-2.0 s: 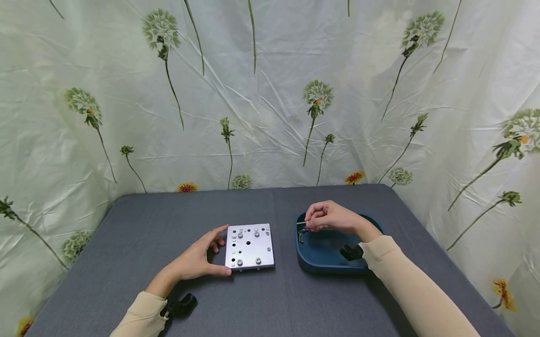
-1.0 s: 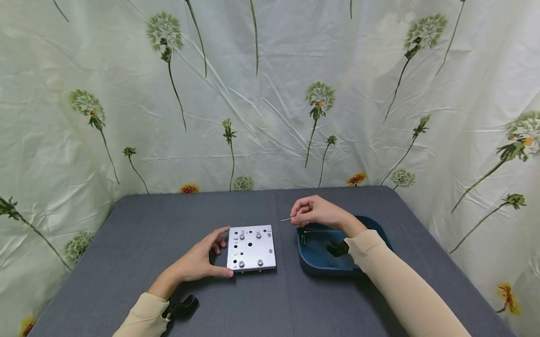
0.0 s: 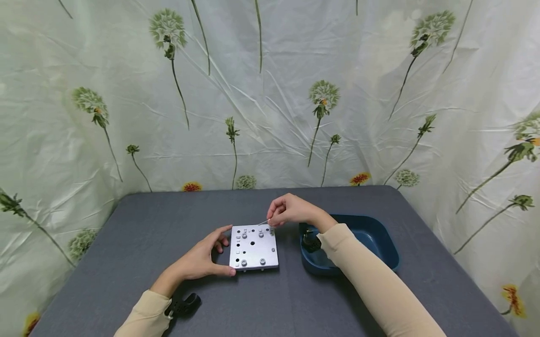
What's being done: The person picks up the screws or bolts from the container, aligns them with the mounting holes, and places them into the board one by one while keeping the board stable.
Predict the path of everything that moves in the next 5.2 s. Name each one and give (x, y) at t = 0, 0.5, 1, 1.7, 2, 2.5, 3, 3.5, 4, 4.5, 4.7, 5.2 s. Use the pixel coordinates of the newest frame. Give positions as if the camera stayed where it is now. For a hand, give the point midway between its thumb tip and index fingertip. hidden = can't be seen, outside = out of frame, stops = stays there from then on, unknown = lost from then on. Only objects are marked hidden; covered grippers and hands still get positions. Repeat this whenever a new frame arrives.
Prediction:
right hand: (267, 223) (273, 226) (273, 228) (268, 229) (266, 230) (265, 231) (265, 231) (273, 229) (282, 226) (290, 225) (294, 224) (304, 222)

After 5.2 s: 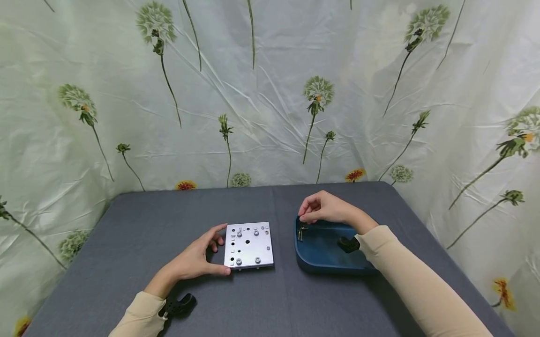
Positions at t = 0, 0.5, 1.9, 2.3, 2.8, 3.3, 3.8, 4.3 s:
right hand: (299, 220) (302, 227) (310, 240) (310, 239) (309, 239) (309, 239) (309, 235) (307, 228)

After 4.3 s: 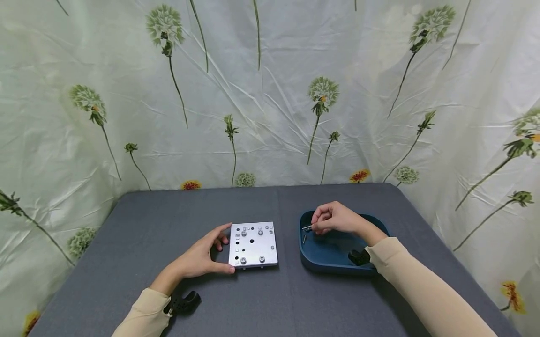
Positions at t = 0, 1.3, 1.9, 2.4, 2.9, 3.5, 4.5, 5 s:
silver screw: (309, 227) (285, 212) (266, 215) (258, 220) (255, 224) stops
right hand: (311, 228) (287, 212) (268, 214) (257, 220) (254, 223) (249, 227) stops

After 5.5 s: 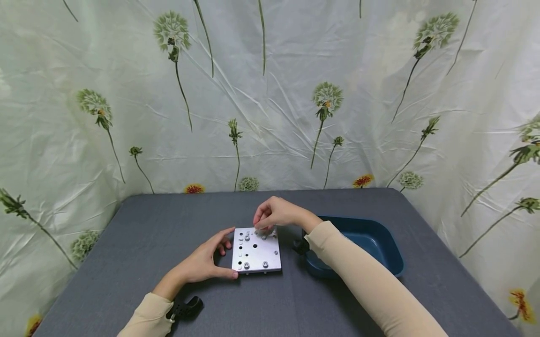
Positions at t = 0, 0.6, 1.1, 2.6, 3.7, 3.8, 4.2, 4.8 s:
right hand: (253, 228) (260, 225) (272, 221) (310, 228) (309, 246) (309, 246) (311, 248) (314, 249)

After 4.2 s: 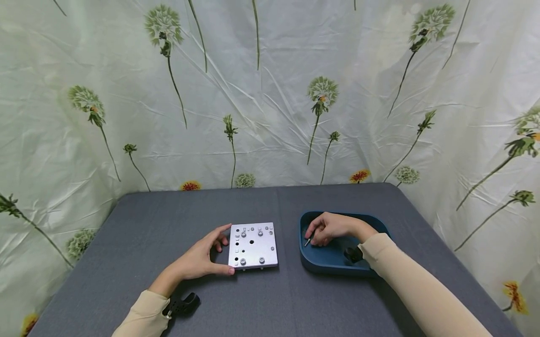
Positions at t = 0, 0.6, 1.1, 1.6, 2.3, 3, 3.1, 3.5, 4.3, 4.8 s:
silver screw: (308, 242) (310, 244) (311, 244) (311, 243) (312, 240) (311, 232) (311, 231) (309, 224) (294, 214) (282, 206)
right hand: (308, 243) (310, 244) (311, 246) (311, 246) (315, 243) (313, 234) (313, 232) (310, 226) (295, 216) (282, 209)

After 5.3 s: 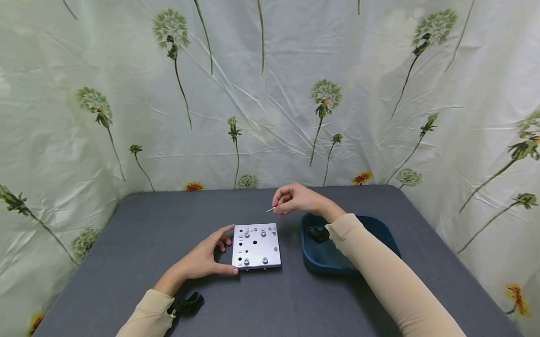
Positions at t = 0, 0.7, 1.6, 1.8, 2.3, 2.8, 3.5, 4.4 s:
silver screw: (272, 209) (258, 215) (246, 224) (244, 226) (242, 229) stops
right hand: (272, 210) (258, 216) (246, 223) (244, 224) (240, 227) stops

